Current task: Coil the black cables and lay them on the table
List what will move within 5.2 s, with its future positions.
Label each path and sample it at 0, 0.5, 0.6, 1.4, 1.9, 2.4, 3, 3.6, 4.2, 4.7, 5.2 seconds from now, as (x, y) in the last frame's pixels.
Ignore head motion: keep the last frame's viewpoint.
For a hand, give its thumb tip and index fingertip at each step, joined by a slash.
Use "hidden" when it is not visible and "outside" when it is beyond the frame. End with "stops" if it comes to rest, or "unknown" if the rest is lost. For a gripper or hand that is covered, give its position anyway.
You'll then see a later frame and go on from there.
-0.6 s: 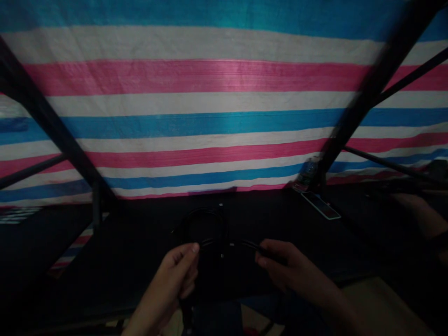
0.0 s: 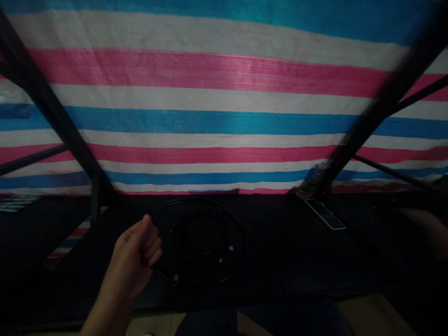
black cable with silver plugs: (196, 243) (227, 248) (226, 249) (230, 299) (237, 295) (234, 298) (247, 282) (252, 249) (259, 239) stops
left hand: (154, 214)/(141, 240) (186, 243)/(184, 272) (182, 245)/(185, 279) (221, 273)/(220, 258) (247, 290)/(247, 279) (228, 269)/(224, 275) (216, 247)/(217, 277) (230, 232)/(229, 236) (251, 246)/(253, 234) (256, 261)/(254, 241) (248, 270)/(252, 258)

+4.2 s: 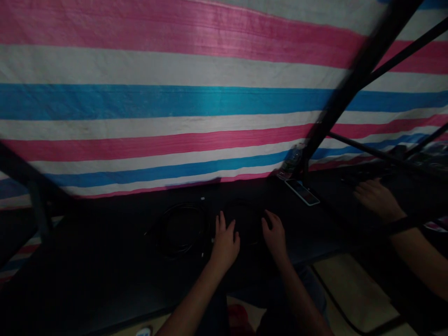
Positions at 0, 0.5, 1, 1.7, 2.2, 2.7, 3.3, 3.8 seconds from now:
left hand: (235, 234)/(237, 222) (240, 248)/(237, 229) (232, 259)/(236, 247) (185, 248)/(184, 238) (183, 247)/(187, 244) (169, 215)/(165, 208) (162, 203)/(163, 201) (167, 211)/(166, 212)
right hand: (263, 218)/(263, 210) (272, 213)/(270, 208) (274, 218)/(270, 212) (273, 218)/(271, 212) (273, 218)/(271, 212) (273, 217)/(271, 212) (273, 217)/(271, 212) (276, 217)/(274, 211)

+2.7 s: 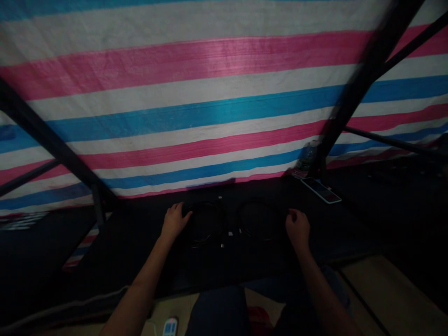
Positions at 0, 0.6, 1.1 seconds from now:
left hand: (190, 211)/(187, 206) (185, 200)/(185, 199) (189, 207)/(189, 208)

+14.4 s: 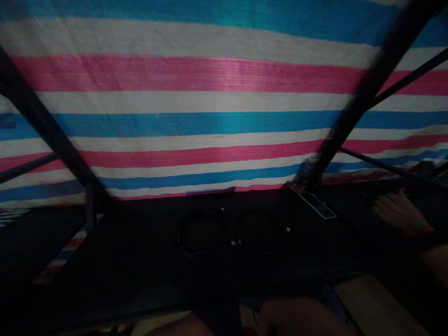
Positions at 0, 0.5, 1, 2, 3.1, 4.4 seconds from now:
black cable with silver plugs: hidden (225, 268) (213, 244) (212, 293) (239, 301) (190, 260)
right hand: outside (300, 283)/(302, 293) (277, 261)/(277, 282) (228, 279)/(221, 276) (247, 298)/(252, 322) (275, 270)/(285, 286)

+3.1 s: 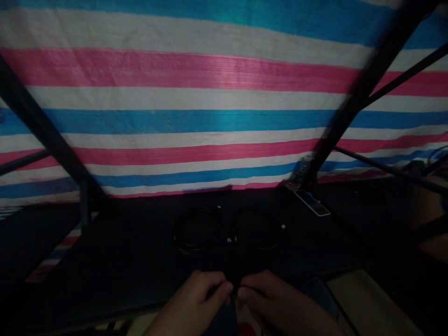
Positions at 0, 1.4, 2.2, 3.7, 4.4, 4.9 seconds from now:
black cable with silver plugs: (233, 297) (185, 257) (220, 268) (210, 262) (229, 246) (251, 269)
left hand: (229, 284)/(230, 302) (141, 222)/(146, 233) (168, 233)/(174, 248) (161, 220)/(169, 235) (191, 246)/(198, 261) (247, 290)/(252, 308)
right hand: (241, 294)/(246, 317) (269, 266)/(279, 281) (226, 319)/(218, 310) (240, 325)/(241, 314) (273, 251)/(255, 262) (261, 249)/(247, 244)

